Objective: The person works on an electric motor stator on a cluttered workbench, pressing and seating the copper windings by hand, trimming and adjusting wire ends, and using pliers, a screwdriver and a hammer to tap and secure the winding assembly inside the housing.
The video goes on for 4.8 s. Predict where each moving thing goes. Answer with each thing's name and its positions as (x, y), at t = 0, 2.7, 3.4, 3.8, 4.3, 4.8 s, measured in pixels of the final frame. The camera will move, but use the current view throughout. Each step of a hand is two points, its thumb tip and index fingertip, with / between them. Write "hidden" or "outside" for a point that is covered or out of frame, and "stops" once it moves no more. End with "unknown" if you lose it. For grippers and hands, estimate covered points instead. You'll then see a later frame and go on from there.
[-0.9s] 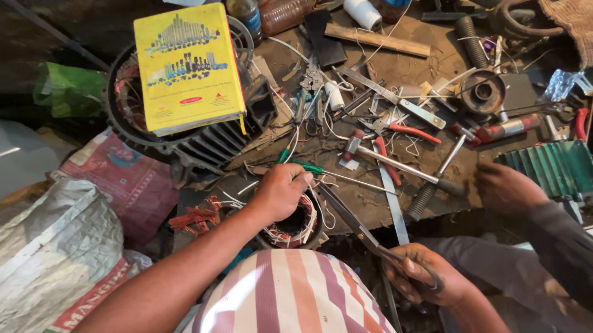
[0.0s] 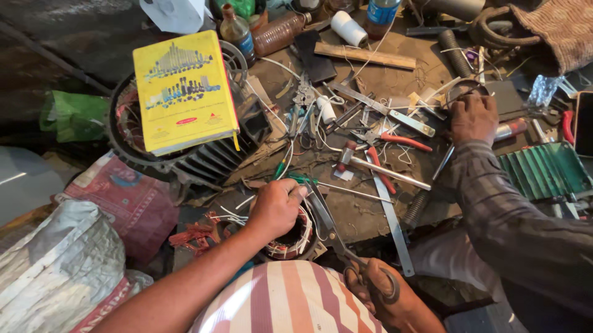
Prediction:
large metal scissors: (339, 248) hidden (356, 164) stops
white binding string: (304, 196) hidden (315, 208) (311, 206) (309, 195) (300, 197)
left hand: (305, 189)/(298, 197) (327, 176)/(328, 170) (320, 189)/(320, 187) (311, 185)/(307, 185) (306, 191)/(306, 187) (305, 191)/(301, 189)
right hand: (377, 257)/(354, 283) (349, 191)/(340, 180) (331, 209)/(328, 225) (320, 212)/(321, 228) (316, 193)/(319, 209) (319, 164)/(325, 146)

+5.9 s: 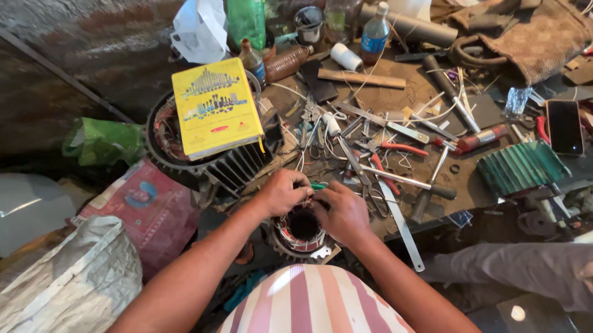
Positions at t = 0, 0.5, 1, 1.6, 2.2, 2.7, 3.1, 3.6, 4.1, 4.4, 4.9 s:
left hand: (310, 193)/(307, 191) (308, 190)/(306, 188) (300, 195)/(305, 187) (306, 197)/(308, 193) (312, 199)/(312, 197) (310, 204)/(312, 199) (310, 199)/(310, 195) (305, 200)/(307, 197) (309, 204)/(305, 196) (305, 200)/(309, 197) (308, 198)/(309, 197)

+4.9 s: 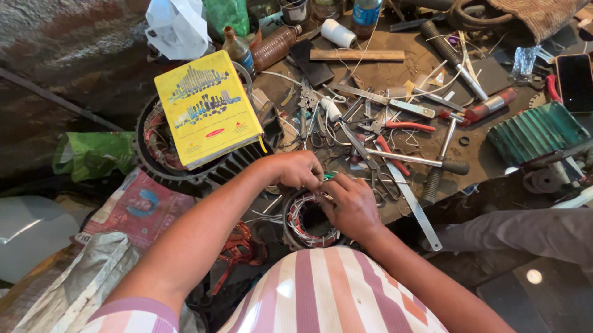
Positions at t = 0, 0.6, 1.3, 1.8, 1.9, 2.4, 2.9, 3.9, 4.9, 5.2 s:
red-handled pliers: (386, 133) (386, 133) (386, 133) (386, 133) (387, 132) (383, 126) (436, 92) (450, 157) (337, 244) (335, 244)
left hand: (315, 191)/(316, 189) (315, 183)/(317, 178) (319, 183)/(316, 176) (316, 186)/(313, 180) (316, 186)/(313, 180) (314, 187)/(310, 182) (313, 186)/(309, 180) (317, 181)/(315, 176) stops
right hand: (319, 199)/(322, 191) (322, 212)/(325, 205) (314, 210)/(326, 200) (395, 142)/(401, 128) (402, 140)/(404, 120) (404, 116)/(406, 111) (466, 82)/(478, 80) (443, 196)/(430, 182) (382, 282)/(339, 269) (379, 281)/(338, 267)

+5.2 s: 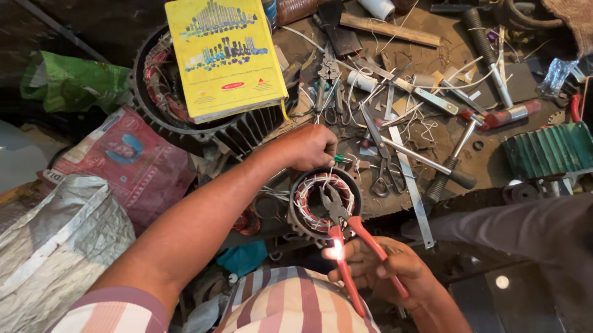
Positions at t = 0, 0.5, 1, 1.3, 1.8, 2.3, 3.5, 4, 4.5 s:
red-handled pliers: (346, 229) (344, 227) (352, 228) (350, 228) (349, 230) (347, 231) (337, 243) (333, 246) (403, 237)
left hand: (330, 165)/(327, 158) (331, 165)/(328, 158) (327, 161)/(330, 156) (334, 138)/(329, 129) (352, 154)/(332, 152) (341, 160)/(335, 158) (364, 123)/(369, 117) (362, 131)/(363, 130) (332, 132)/(331, 121)
right hand: (385, 274)/(341, 252) (378, 272)/(341, 251) (376, 276)/(366, 262) (372, 277)/(362, 261) (369, 280)/(361, 263) (365, 282)/(357, 263) (336, 283)/(331, 275) (329, 289)/(325, 287) (414, 285)/(392, 250)

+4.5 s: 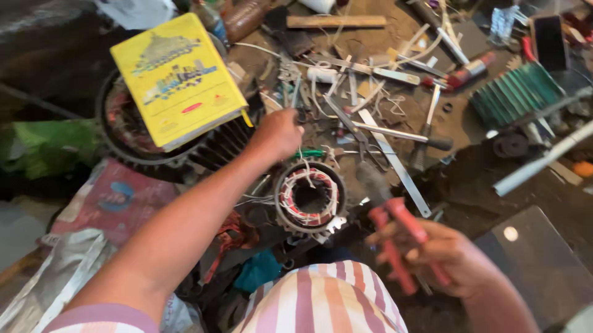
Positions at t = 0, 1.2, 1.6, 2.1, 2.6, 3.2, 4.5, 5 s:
red-handled pliers: (389, 211) (368, 113) (374, 114) stops
left hand: (302, 130)/(299, 119) (283, 176)/(283, 155) (289, 164)/(299, 156) (305, 163)/(300, 159) (306, 168)/(300, 161) (295, 167)/(292, 166) (300, 171)/(301, 172) (300, 172)/(297, 169)
right hand: (412, 255)/(385, 226) (368, 138)/(360, 120) (303, 199)/(313, 181) (312, 181)/(312, 175) (311, 188)/(307, 182) (313, 183)/(312, 180) (309, 175)/(303, 168) (308, 171)/(303, 165)

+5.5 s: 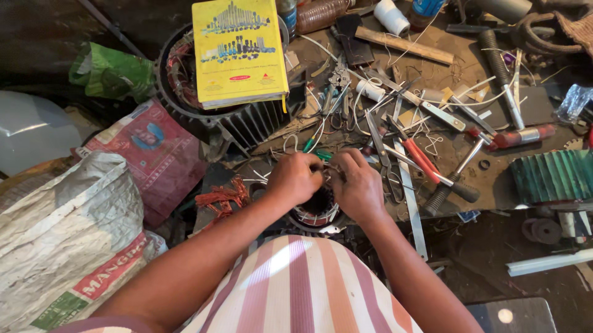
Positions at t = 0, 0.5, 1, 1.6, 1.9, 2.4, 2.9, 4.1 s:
large metal scissors: (382, 154) (382, 154) (382, 154) (382, 154) (382, 154) (388, 172) (369, 239) (335, 194)
white binding string: (325, 168) (323, 171) (321, 171) (324, 177) (320, 175) (322, 171) (319, 176) (309, 182)
left hand: (320, 173)/(320, 168) (319, 173)/(321, 172) (315, 178)/(316, 175) (314, 189)/(314, 184) (315, 192)/(311, 180) (311, 179)/(307, 179) (311, 169)/(300, 176) (309, 180)/(306, 185)
right hand: (332, 173)/(333, 166) (326, 179)/(327, 170) (329, 175)/(334, 169) (337, 174)/(342, 165) (380, 189)/(395, 174) (380, 190)/(397, 195) (415, 275)/(389, 288) (379, 195)/(340, 229)

